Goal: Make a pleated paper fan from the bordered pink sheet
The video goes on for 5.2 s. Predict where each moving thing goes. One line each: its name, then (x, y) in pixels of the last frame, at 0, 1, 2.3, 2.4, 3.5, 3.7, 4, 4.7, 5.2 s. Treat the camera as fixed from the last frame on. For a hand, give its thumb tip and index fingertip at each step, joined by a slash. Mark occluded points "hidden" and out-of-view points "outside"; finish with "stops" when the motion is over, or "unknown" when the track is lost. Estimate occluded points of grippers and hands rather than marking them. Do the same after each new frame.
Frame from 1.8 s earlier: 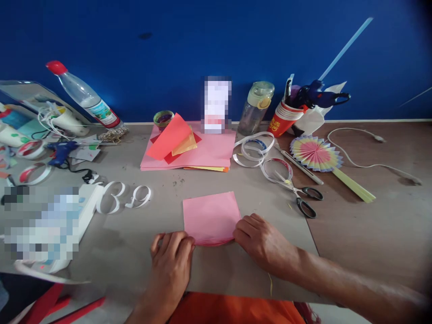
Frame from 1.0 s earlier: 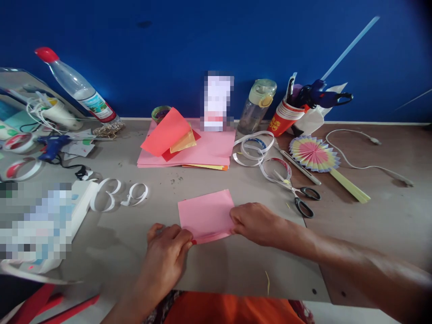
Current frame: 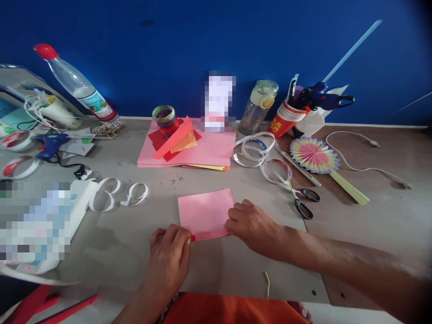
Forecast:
pink sheet with red and yellow borders: (207, 215) (208, 213) (233, 312) (229, 294) (216, 264) stops
left hand: (183, 239)/(191, 241) (190, 239)/(192, 240) (183, 255)/(186, 263) (187, 250)/(188, 259) (186, 242)/(191, 245) (184, 249)/(193, 245) (175, 255)/(195, 245) (188, 235)/(192, 239) (184, 240)/(190, 245)
right hand: (238, 229)/(236, 233) (241, 229)/(240, 235) (274, 245)/(273, 259) (266, 239)/(266, 250) (242, 238)/(243, 245) (250, 246)/(242, 245) (255, 249)/(244, 248) (243, 234)/(237, 236) (243, 239)/(238, 238)

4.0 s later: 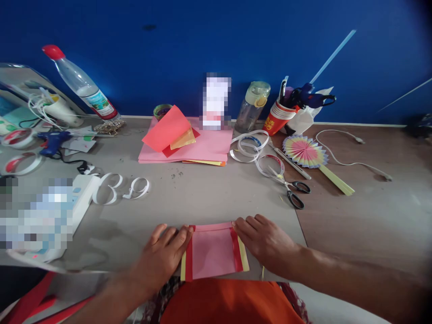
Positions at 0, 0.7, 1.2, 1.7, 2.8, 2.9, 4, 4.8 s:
pink sheet with red and yellow borders: (213, 251) (213, 253) (213, 252) (209, 186) (208, 215) (208, 215) (206, 213) (207, 212)
left hand: (175, 244)/(194, 234) (188, 225)/(192, 229) (183, 229)/(189, 234) (173, 197)/(182, 198) (188, 229)/(193, 236) (188, 228)/(192, 235) (183, 230)/(191, 235) (190, 230)/(192, 233)
right hand: (250, 236)/(241, 236) (239, 224)/(234, 226) (239, 228)/(235, 228) (242, 186)/(237, 191) (235, 225)/(235, 230) (235, 224)/(235, 228) (235, 221)/(234, 224) (239, 222)/(237, 226)

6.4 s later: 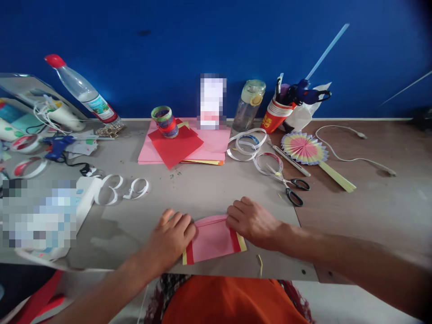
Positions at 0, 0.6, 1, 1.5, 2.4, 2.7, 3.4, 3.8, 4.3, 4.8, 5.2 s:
pink sheet with red and yellow borders: (213, 239) (213, 241) (211, 242) (212, 243) (204, 209) (204, 217) (201, 216) (202, 216) (202, 215) (204, 214) (211, 254)
left hand: (185, 227)/(188, 232) (179, 241)/(191, 232) (188, 223)/(188, 231) (187, 226)/(186, 230) (179, 223)/(186, 223) (181, 232)/(186, 238) (180, 229)/(187, 236) (179, 230)/(187, 234) (186, 238)/(188, 231) (183, 228)/(186, 230) (184, 237)/(185, 245)
right hand: (235, 219)/(236, 224) (245, 227)/(241, 231) (244, 227)/(239, 232) (240, 223)/(233, 223) (234, 211)/(235, 217) (235, 227)/(233, 231) (231, 218)/(231, 223) (230, 217)/(230, 224) (234, 223)/(235, 229) (232, 221)/(232, 224) (238, 224)/(239, 232)

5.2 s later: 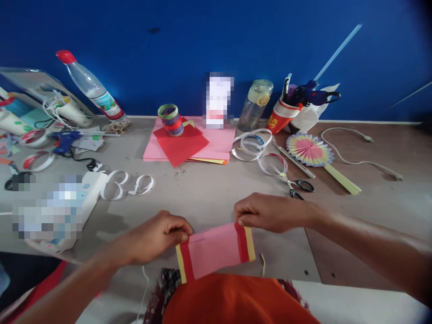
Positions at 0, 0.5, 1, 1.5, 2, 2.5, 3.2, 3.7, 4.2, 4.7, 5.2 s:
pink sheet with red and yellow borders: (215, 251) (211, 239) (213, 241) (210, 242) (210, 242) (210, 233) (209, 229) (210, 234) stops
left hand: (188, 234)/(189, 241) (185, 220)/(186, 228) (190, 232)/(190, 229) (184, 226)/(188, 233) (186, 226)/(186, 234) (183, 221)/(184, 228) (185, 217)/(185, 223) (185, 233)/(189, 231) (180, 235)/(190, 231) (184, 223)/(186, 230) (184, 224)/(186, 229)
right hand: (242, 222)/(243, 230) (234, 215)/(235, 219) (232, 218)/(235, 221) (231, 226)/(236, 224) (235, 227)/(235, 230) (233, 215)/(235, 222) (229, 215)/(230, 218) (232, 225)/(235, 229) (246, 232)/(235, 231) (238, 228)/(239, 232) (239, 225)/(231, 223)

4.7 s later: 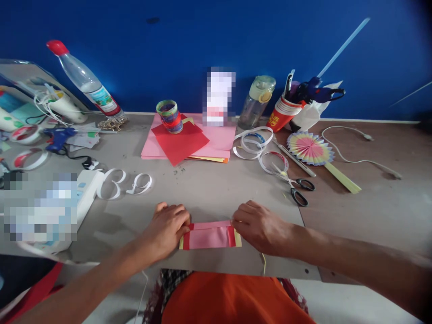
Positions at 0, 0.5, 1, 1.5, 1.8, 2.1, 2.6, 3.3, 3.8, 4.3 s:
pink sheet with red and yellow borders: (210, 235) (210, 235) (211, 215) (208, 213) (208, 214) (208, 215) (205, 215) (206, 215) stops
left hand: (184, 222)/(186, 229) (184, 223)/(186, 228) (179, 211)/(187, 214) (185, 225)/(190, 229) (184, 224)/(188, 230) (186, 222)/(190, 227) (185, 226)/(192, 230) (186, 224)/(190, 230) (185, 223)/(190, 229) (183, 223)/(189, 224)
right hand: (239, 227)/(240, 231) (240, 224)/(232, 223) (236, 208)/(231, 209) (233, 218)/(236, 225) (233, 220)/(234, 225) (233, 217)/(232, 223) (237, 221)/(216, 219) (231, 216)/(228, 224) (235, 213)/(235, 219) (233, 213)/(234, 212)

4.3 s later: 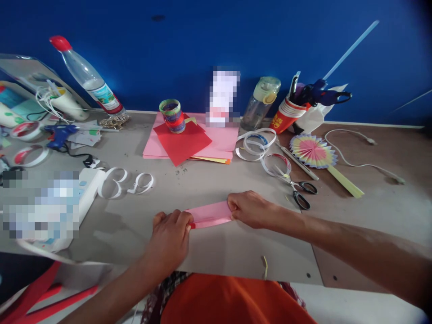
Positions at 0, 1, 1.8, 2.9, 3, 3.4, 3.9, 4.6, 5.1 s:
pink sheet with red and yellow borders: (210, 215) (209, 212) (211, 214) (219, 248) (218, 245) (219, 240) (243, 228) (216, 240) (221, 236)
left hand: (184, 225)/(190, 226) (189, 224)/(190, 227) (189, 224)/(192, 226) (193, 236)/(192, 244) (192, 235)/(192, 243) (194, 235)/(194, 239) (199, 238)/(203, 233) (196, 230)/(193, 238) (199, 231)/(193, 239)
right hand: (234, 216)/(236, 214) (232, 213)/(233, 215) (233, 219)/(237, 219) (239, 235)/(245, 240) (237, 234)/(243, 237) (239, 228)/(247, 224) (196, 231)/(190, 219) (223, 214)/(216, 210) (228, 207)/(220, 207)

